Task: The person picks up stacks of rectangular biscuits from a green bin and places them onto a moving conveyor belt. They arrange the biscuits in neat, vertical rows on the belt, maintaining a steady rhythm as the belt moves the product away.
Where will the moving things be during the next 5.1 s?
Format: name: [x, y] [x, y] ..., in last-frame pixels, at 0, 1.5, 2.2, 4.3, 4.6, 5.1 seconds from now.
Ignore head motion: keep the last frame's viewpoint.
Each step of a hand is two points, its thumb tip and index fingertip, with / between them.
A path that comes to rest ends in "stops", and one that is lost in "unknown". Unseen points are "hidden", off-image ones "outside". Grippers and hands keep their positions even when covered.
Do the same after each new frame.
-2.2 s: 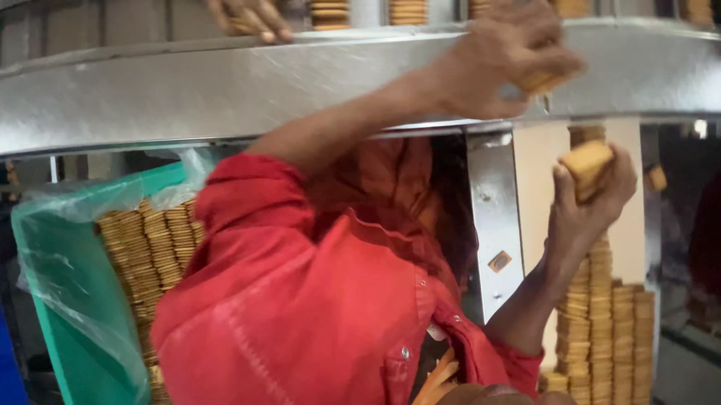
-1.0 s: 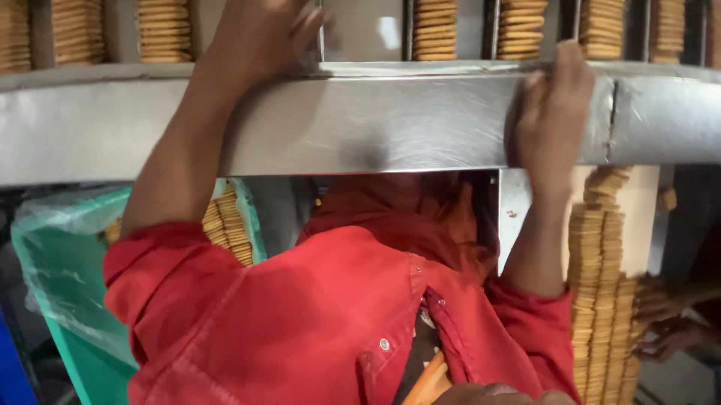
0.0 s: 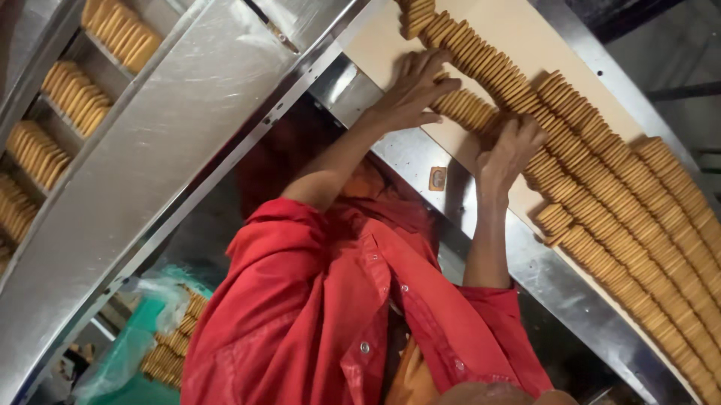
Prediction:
stack of biscuits: [453, 102] [43, 158] hidden hidden hidden hidden
stack of biscuits: [489, 121] [89, 99] hidden hidden hidden hidden
small stack of biscuits: hidden hidden hidden [138, 104] [159, 118] hidden
left hand: [441, 121]/[460, 82] [107, 151]/[79, 121] [239, 168]/[240, 158] [148, 115]/[123, 90] [169, 135]/[140, 103] [382, 165]/[396, 159]
right hand: [500, 143]/[511, 116] [161, 99]/[147, 49] [315, 172]/[312, 131] unknown

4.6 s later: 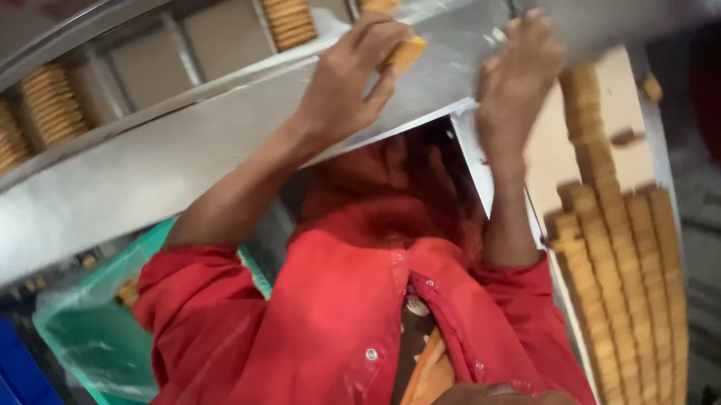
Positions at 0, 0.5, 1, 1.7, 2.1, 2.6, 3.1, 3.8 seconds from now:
stack of biscuits: hidden [573, 222] [557, 192] [533, 179] [565, 117] [357, 12] hidden hidden
stack of biscuits: hidden [592, 251] [576, 215] [550, 201] [598, 186] outside hidden hidden
stack of biscuits: hidden hidden hidden hidden hidden hidden [552, 200] [573, 161]
left hand: [392, 74]/[404, 33] [510, 160]/[526, 158] [531, 203]/[569, 180] [524, 203]/[561, 181] [573, 171]/[612, 160] [362, 26]/[371, 0] unknown
right hand: [490, 63]/[511, 30] [504, 195]/[535, 169] [542, 210]/[591, 206] [536, 218]/[573, 196] [582, 193]/[612, 171] outside [453, 84]/[482, 43] [562, 198]/[594, 178]

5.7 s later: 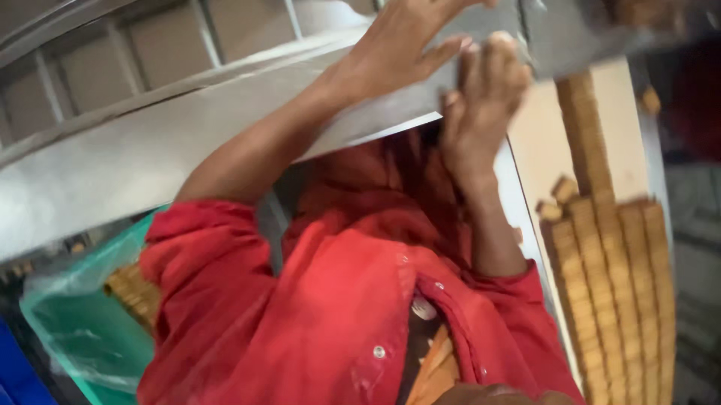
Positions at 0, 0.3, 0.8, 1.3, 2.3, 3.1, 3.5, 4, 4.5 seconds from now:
stack of biscuits: [562, 245] [562, 245] [571, 206] [543, 189] [236, 38] hidden hidden hidden hidden
stack of biscuits: [572, 287] [572, 287] [612, 255] [573, 222] outside hidden hidden hidden hidden
stack of biscuits: hidden hidden hidden hidden hidden [576, 155] [557, 154] [508, 144] [456, 117]
stack of biscuits: hidden hidden hidden hidden hidden [576, 197] [573, 192] [527, 162] [539, 160]
right hand: [448, 92]/[476, 51] [445, 199]/[478, 169] [568, 264]/[603, 255] [530, 226]/[569, 212] outside [478, 186]/[536, 171] [554, 217]/[586, 200] [499, 168]/[535, 145] [516, 170]/[557, 133]

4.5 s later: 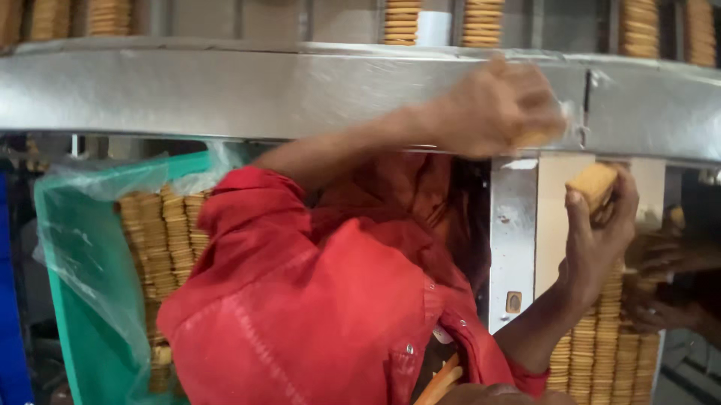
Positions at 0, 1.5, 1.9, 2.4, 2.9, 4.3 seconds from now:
stack of biscuits: hidden [581, 264] [580, 261] [550, 199] [555, 116] hidden
stack of biscuits: hidden [591, 304] [608, 308] [576, 230] [590, 229] hidden
left hand: [518, 143]/[565, 128] [511, 224]/[562, 198] [537, 239]/[576, 234] [510, 213]/[548, 195] [558, 164]/[587, 170] [539, 177]/[578, 147]
right hand: [568, 196]/[611, 171] [485, 242]/[518, 229] [561, 318]/[591, 312] [524, 236]/[564, 226] [556, 225]/[597, 210] [551, 240]/[610, 242]

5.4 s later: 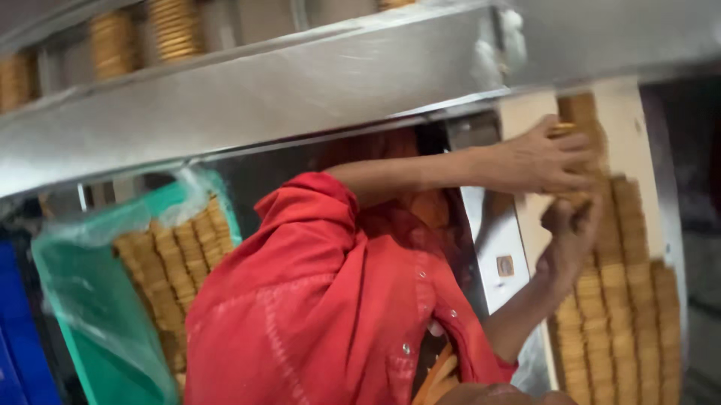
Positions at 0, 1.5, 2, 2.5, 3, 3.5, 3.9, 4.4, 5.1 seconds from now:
stack of biscuits: hidden [554, 243] [554, 243] [552, 225] [524, 203] [518, 203] [274, 10] hidden hidden
stack of biscuits: hidden [562, 286] [562, 286] [565, 268] [530, 228] [523, 248] [461, 46] outside hidden
left hand: [566, 181]/[592, 173] [425, 184]/[454, 167] [475, 192]/[498, 173] [497, 194]/[530, 190] [489, 214]/[526, 203] [516, 226]/[555, 230] [320, 47]/outside [238, 56]/[239, 44] [397, 164]/[429, 149]
right hand: [556, 197]/[580, 179] [421, 165]/[455, 132] [475, 258]/[496, 240] [533, 284]/[565, 274] [494, 247]/[537, 229] [509, 244]/[548, 230] [480, 72]/[509, 26] outside [444, 133]/[475, 100]

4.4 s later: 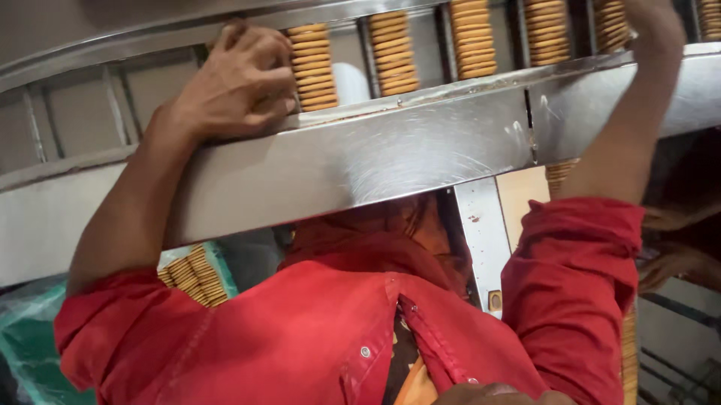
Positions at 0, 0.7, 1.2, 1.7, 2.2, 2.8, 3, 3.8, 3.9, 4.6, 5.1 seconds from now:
stack of biscuits: hidden [580, 208] [566, 197] [521, 191] [502, 184] [342, 18] [338, 25] hidden hidden hidden hidden
stack of biscuits: hidden [617, 248] [567, 229] [532, 219] [519, 213] [402, 62] outside hidden hidden hidden hidden
stack of biscuits: hidden hidden hidden hidden hidden hidden hidden [496, 234] [496, 234] [513, 237] [488, 217]
left hand: [284, 110]/[285, 97] [449, 223]/[484, 213] [533, 201]/[570, 190] [490, 198]/[525, 180] [500, 203]/[527, 200] [357, 38]/[370, 18] [355, 43]/[366, 10] [434, 180]/[464, 146] [447, 159]/[464, 123] [469, 203]/[499, 191] [467, 227]/[503, 207]
right hand: [645, 22]/[673, 21] [472, 181]/[506, 155] [551, 247]/[583, 235] [528, 244]/[553, 217] [506, 214]/[533, 208] [393, 81]/[417, 35] [398, 2]/outside [383, 215]/[414, 192] [404, 222]/[437, 204] [490, 268]/[521, 260] [480, 237]/[512, 224]

